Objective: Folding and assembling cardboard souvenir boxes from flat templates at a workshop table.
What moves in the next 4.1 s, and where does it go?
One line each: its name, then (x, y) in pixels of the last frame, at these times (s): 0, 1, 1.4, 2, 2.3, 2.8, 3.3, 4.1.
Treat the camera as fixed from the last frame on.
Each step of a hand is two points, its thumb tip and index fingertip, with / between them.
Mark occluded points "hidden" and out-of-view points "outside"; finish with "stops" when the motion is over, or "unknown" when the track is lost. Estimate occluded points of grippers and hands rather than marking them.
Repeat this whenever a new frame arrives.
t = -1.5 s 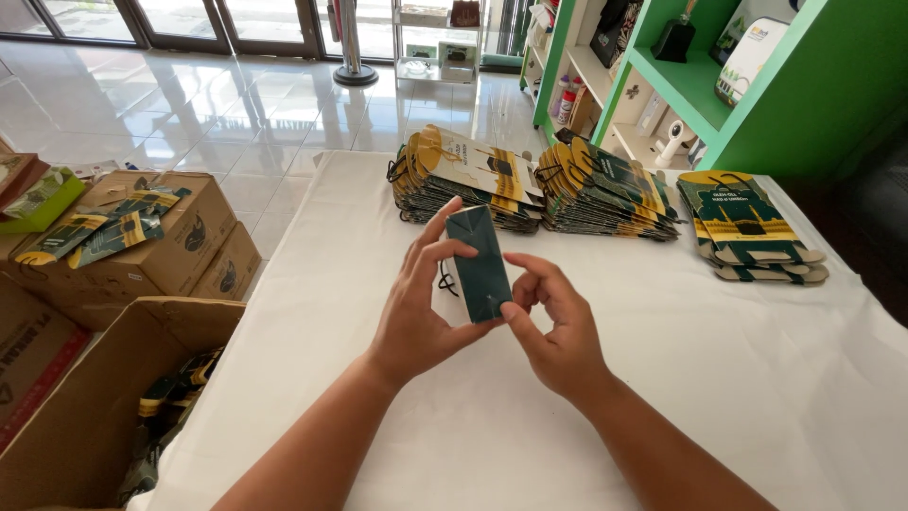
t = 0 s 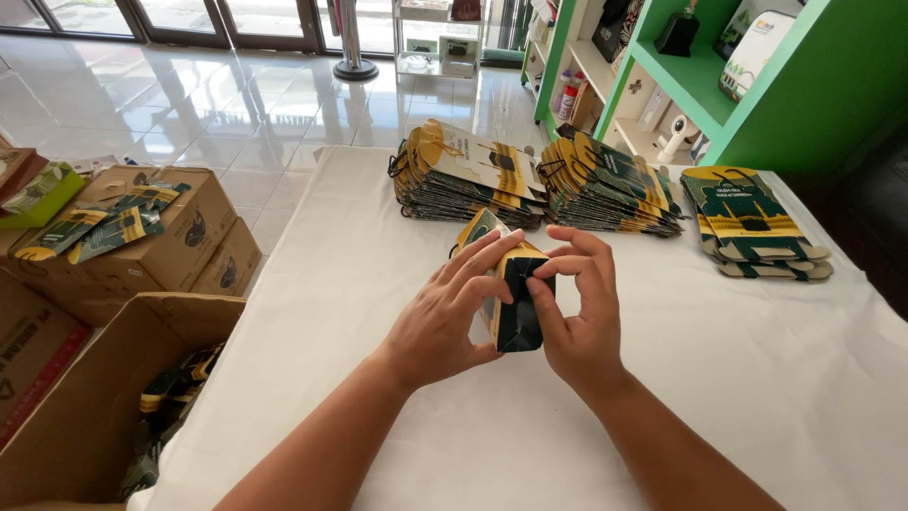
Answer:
green and yellow cardboard souvenir box: (505, 287) (518, 289) (509, 303) (503, 271) (521, 257) (517, 227) (487, 275) (490, 278)
left hand: (513, 337)/(513, 299) (516, 321)/(494, 270) (502, 342)/(485, 305) (479, 284)/(446, 218) (454, 258)/(444, 245) (495, 287)/(479, 255) (508, 324)/(455, 218) (498, 319)/(452, 243)
right hand: (536, 279)/(541, 275) (543, 310)/(554, 263) (537, 329)/(533, 307) (566, 295)/(624, 211) (582, 242)/(640, 216) (548, 256)/(558, 236) (516, 296)/(516, 277) (472, 221)/(471, 199)

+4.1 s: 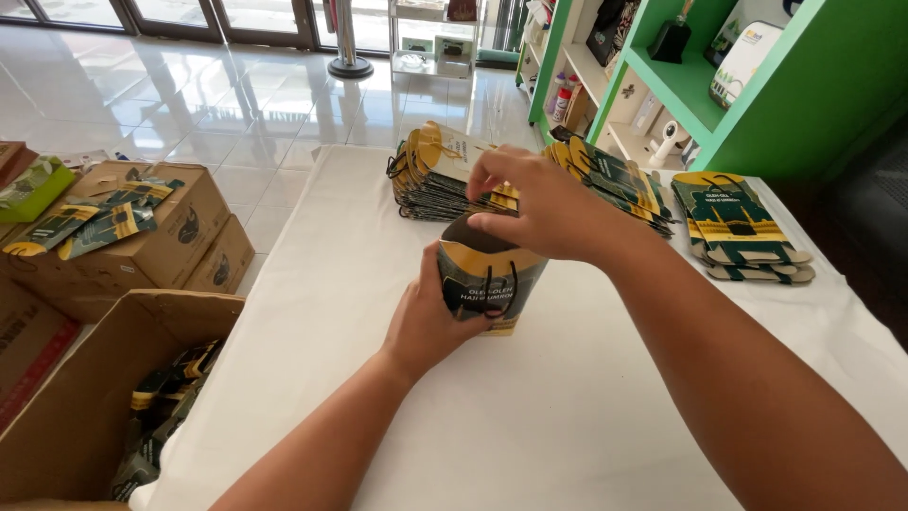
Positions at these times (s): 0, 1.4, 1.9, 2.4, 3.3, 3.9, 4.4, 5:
green and yellow cardboard souvenir box: (491, 278) (494, 279) (494, 289) (494, 290) (481, 297) (496, 306) (502, 286) (506, 299)
left hand: (497, 318)/(454, 243) (517, 319)/(454, 229) (484, 287)/(479, 265) (470, 279)/(464, 261) (501, 301)/(492, 281) (503, 312)/(493, 282) (474, 277)/(493, 262) (497, 289)/(497, 280)
right hand: (475, 223)/(474, 201) (529, 265)/(517, 238) (532, 282)/(522, 259) (546, 279)/(543, 256) (498, 340)/(496, 280) (508, 318)/(529, 256) (555, 274)/(519, 252) (516, 283)/(513, 279)

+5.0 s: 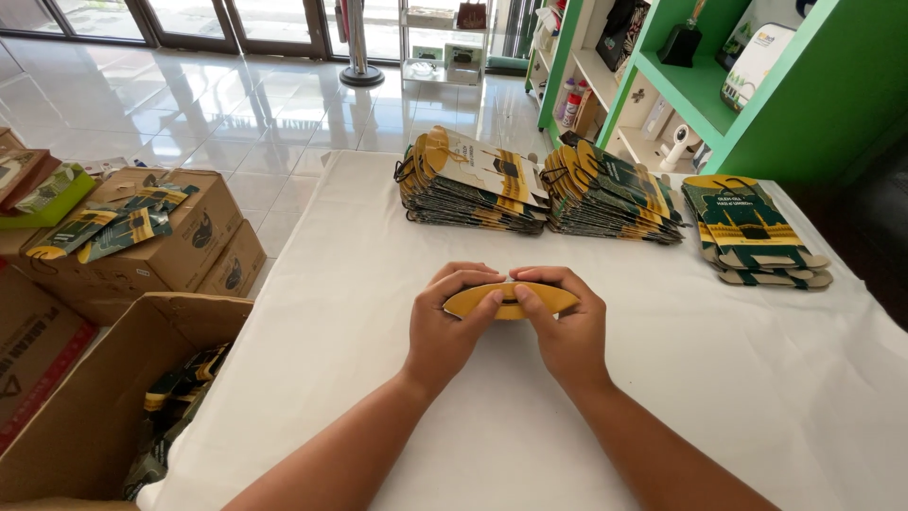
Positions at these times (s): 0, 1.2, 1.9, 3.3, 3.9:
green and yellow cardboard souvenir box: (509, 301) (500, 298) (521, 293) (498, 270) (523, 258)
left hand: (500, 291)/(500, 282) (507, 317)/(505, 283) (496, 315)/(501, 265) (519, 325)/(500, 259) (516, 306)/(506, 277)
right hand: (519, 285)/(517, 281) (517, 295)/(510, 290) (565, 313)/(569, 312) (527, 288)/(528, 243) (523, 267)/(535, 270)

